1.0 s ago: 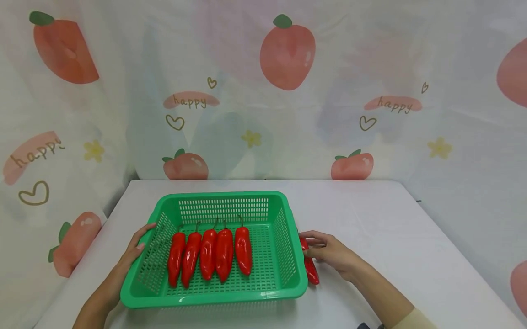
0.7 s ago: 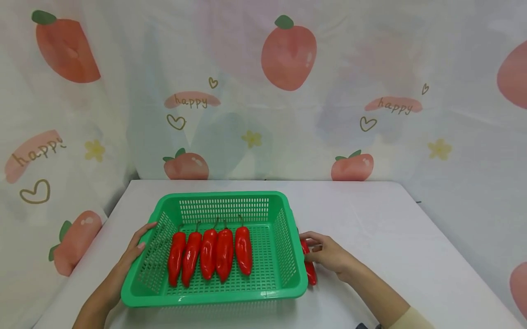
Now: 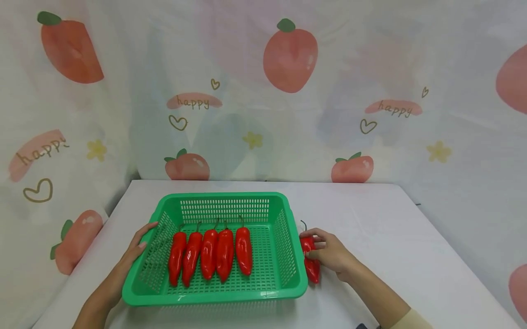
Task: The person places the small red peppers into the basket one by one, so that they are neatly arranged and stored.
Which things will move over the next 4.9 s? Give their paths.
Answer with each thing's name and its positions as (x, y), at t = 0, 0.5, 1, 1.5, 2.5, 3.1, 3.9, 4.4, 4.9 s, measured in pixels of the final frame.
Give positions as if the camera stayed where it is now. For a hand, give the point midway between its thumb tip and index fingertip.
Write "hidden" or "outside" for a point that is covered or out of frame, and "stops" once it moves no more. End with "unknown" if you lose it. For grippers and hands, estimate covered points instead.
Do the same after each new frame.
small red pepper: (310, 259) (314, 250) (317, 237) (322, 223) (275, 227) (259, 237) (256, 247) (257, 251) hidden
right hand: (312, 244) (319, 236) (323, 225) (328, 209) (282, 212) (265, 221) (263, 235) (263, 240) unknown

